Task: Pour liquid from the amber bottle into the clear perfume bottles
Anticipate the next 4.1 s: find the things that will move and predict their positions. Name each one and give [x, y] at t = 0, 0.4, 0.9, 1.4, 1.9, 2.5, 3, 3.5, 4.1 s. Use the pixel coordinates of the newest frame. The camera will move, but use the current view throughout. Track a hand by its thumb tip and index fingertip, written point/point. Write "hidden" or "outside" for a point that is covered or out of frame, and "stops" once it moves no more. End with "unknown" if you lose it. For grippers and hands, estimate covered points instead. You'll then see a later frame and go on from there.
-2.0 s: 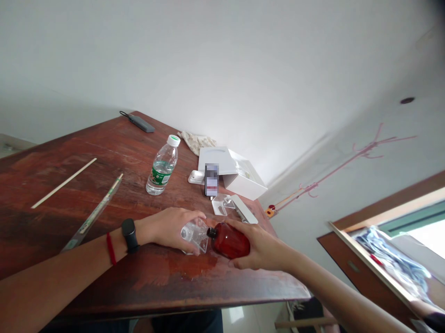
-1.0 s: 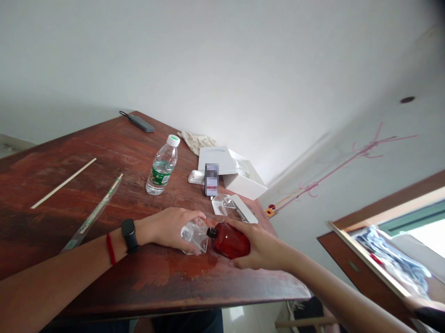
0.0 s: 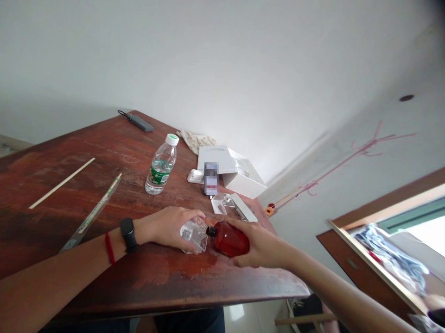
amber bottle: [229, 239] [230, 239] [229, 239] [229, 239] [228, 240] [228, 241] [226, 242] [228, 241] [243, 202]
clear square perfume bottle: [194, 235] [194, 235] [194, 235] [194, 235] [194, 235] [194, 235] [194, 235] [193, 234] [194, 205]
left hand: [196, 254]/[205, 220] [197, 255]/[205, 221] [195, 254]/[204, 220] [196, 254]/[204, 222] [196, 255]/[204, 222] [196, 255]/[204, 222] [196, 256]/[202, 225] [194, 256]/[202, 225] [197, 221]/[193, 197]
right hand: [235, 264]/[219, 224] [235, 264]/[218, 222] [234, 265]/[218, 222] [234, 264]/[218, 224] [232, 266]/[219, 225] [230, 268]/[219, 228] [227, 268]/[219, 228] [223, 264]/[224, 223] [234, 207]/[247, 193]

